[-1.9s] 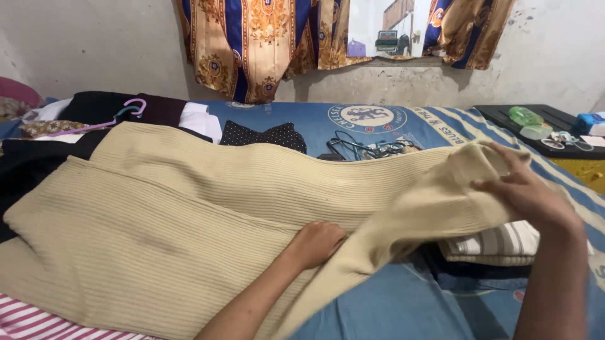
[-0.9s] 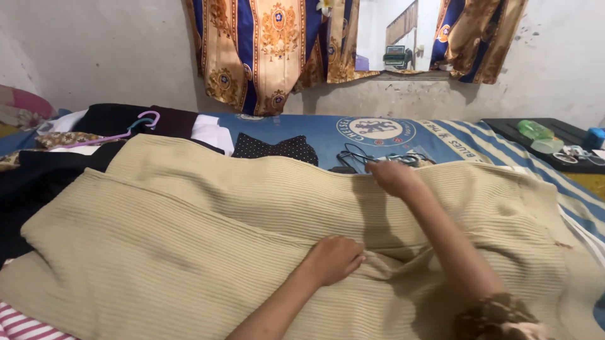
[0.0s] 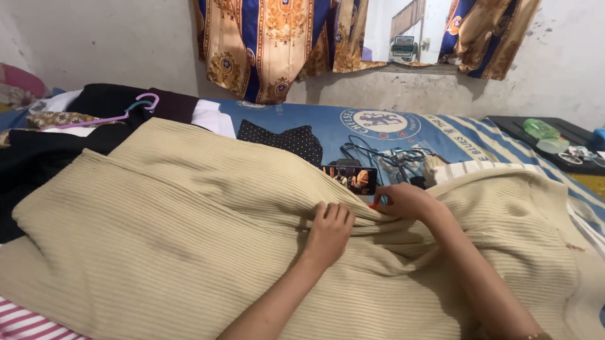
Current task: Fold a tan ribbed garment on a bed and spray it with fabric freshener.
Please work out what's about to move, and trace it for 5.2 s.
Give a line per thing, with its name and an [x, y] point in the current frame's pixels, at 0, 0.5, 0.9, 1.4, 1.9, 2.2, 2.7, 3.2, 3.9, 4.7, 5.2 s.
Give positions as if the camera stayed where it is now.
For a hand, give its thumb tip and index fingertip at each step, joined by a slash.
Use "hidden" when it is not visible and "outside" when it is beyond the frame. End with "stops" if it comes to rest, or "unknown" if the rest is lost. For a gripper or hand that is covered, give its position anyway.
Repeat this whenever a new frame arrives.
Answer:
tan ribbed trousers: [298, 246] [300, 245] [298, 245] [303, 247] [304, 251] [308, 251] [317, 256] stops
orange spray bottle: [374, 205] [373, 187] [489, 90] [471, 142] [455, 150] [419, 172] [360, 212] [351, 221] [363, 225] [357, 269] [351, 239]
left hand: [342, 228]/[345, 207] [344, 229]/[342, 216] [346, 227]/[341, 211] [350, 220]/[349, 208] [351, 183]/[347, 168] [357, 185]/[352, 168] [359, 181]/[362, 176] [354, 166]/[361, 179] [120, 152]/[157, 158] [123, 155]/[162, 164] [126, 156]/[165, 166]
right hand: [382, 207]/[378, 202] [385, 192]/[383, 177] [482, 136]/[492, 128] [470, 167]/[481, 155] [445, 170]/[454, 164] [419, 177]/[411, 174] [351, 219]/[340, 204] [359, 195]/[338, 202] [346, 216]/[364, 244] [310, 274]/[340, 283] [335, 238]/[359, 256]

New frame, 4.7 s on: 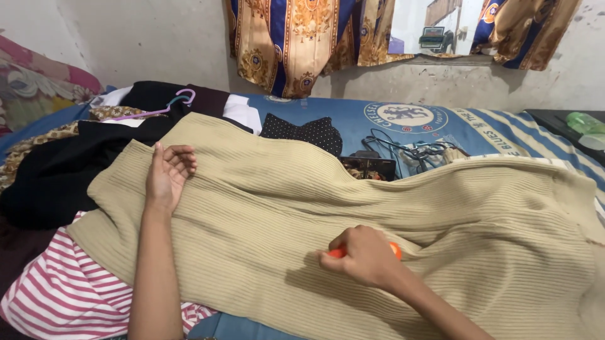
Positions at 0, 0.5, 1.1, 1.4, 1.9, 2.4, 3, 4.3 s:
orange spray bottle: [364, 252] [361, 225] [336, 250] [364, 214] [339, 203] [313, 202] [254, 191] [244, 181]
left hand: [156, 142]/[188, 151] [158, 143]/[191, 153] [163, 142]/[198, 154] [166, 138]/[190, 157] [118, 139]/[160, 149] [121, 142]/[161, 152] [102, 181]/[101, 196] [98, 199]/[94, 193]
right hand: [320, 254]/[348, 264] [345, 224]/[368, 242] [325, 238]/[337, 261] [349, 199]/[363, 228] [301, 192]/[322, 215] [277, 190]/[291, 215] [244, 166]/[258, 199] [234, 190]/[231, 162]

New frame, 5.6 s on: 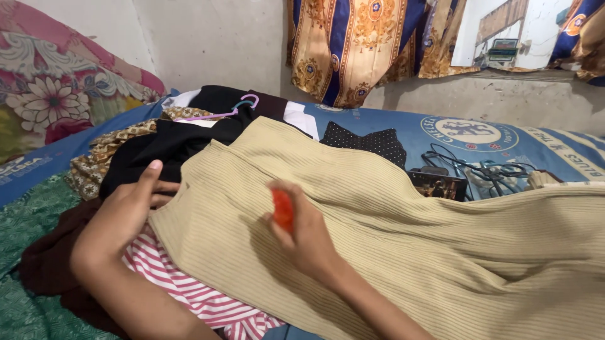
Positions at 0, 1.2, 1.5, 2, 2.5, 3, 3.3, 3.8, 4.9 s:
orange spray bottle: [284, 211] [430, 211] [412, 220] [455, 212] [566, 283] [459, 285] [363, 209] [440, 233] [515, 211]
left hand: [156, 162]/[175, 189] [434, 246]/[420, 170] [405, 232]/[409, 179] [450, 231]/[474, 185] [540, 304]/outside [439, 305]/[490, 275] [363, 232]/[388, 185] [426, 256]/[467, 219] [526, 234]/[545, 182]
right hand: [269, 216]/[270, 191] [420, 199]/[444, 171] [406, 204]/[414, 181] outside outside outside outside [590, 223]/[585, 225] outside

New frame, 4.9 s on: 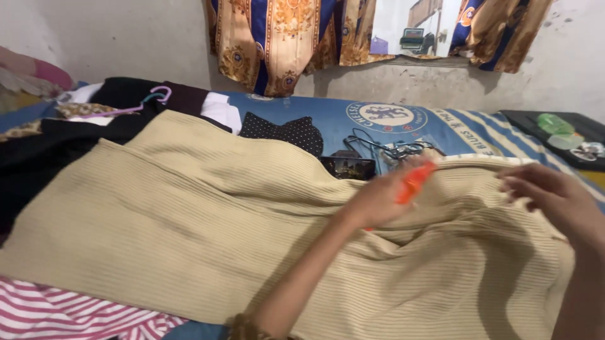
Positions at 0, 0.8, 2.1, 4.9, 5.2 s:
tan ribbed trousers: [302, 236] [302, 236] [302, 236] [321, 233] [318, 233]
orange spray bottle: [406, 190] [384, 161] [355, 186] stops
left hand: [421, 210]/[432, 162] [347, 149]/[325, 118] [331, 255]/[335, 235] [76, 184]/[79, 176] [137, 192]/[124, 179]
right hand: [510, 183]/[500, 177] [399, 174]/[397, 152] [345, 304]/[340, 294] unknown

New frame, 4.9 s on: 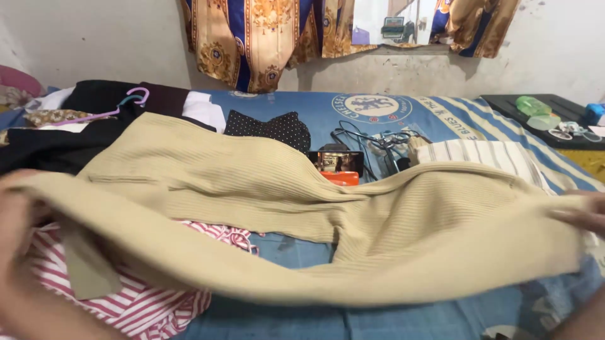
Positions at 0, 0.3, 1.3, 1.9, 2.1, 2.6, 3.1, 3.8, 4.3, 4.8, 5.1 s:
tan ribbed trousers: [312, 227] [308, 228] [296, 220] [261, 215] [257, 215] [258, 215] [261, 214] [296, 216] [320, 222] [319, 223] [311, 228]
left hand: [53, 195]/[57, 186] [119, 199]/[104, 187] [332, 210]/[328, 174] [330, 181]/[343, 187] [323, 190]/[335, 203] [331, 193]/[340, 197] [359, 201]/[348, 182] [350, 206]/[344, 193] [316, 199]/[319, 192] [294, 186]/[301, 183] [306, 188]/[313, 185]

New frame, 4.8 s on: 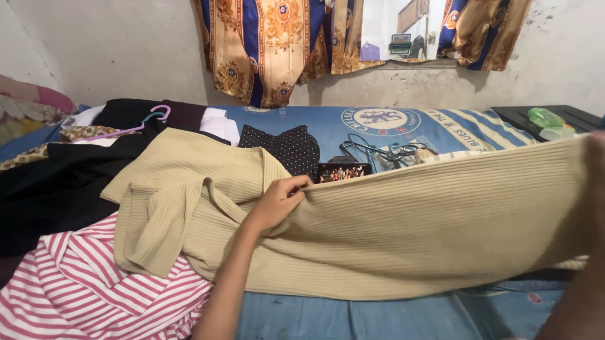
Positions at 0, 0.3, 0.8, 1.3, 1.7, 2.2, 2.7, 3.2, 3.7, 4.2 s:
tan ribbed trousers: [331, 231] [323, 237] [324, 242] [338, 234] [359, 223] [372, 227] [364, 195] [370, 225] [372, 231] [374, 239]
left hand: [306, 195]/[313, 193] [318, 197]/[324, 194] [330, 210]/[336, 197] [272, 189]/[272, 184] [236, 169]/[236, 165] [223, 192]/[237, 183] [169, 148]/[173, 145] [200, 181]/[199, 178] [209, 204]/[202, 196] [213, 204]/[216, 192]
right hand: [540, 160]/[577, 171] [522, 180]/[552, 194] [354, 211]/[355, 196] [396, 195]/[398, 191] [482, 175]/[477, 168] [502, 160]/[499, 157] [507, 141]/[505, 144] [505, 144]/[506, 152] [477, 153]/[485, 153] [443, 167]/[451, 156]

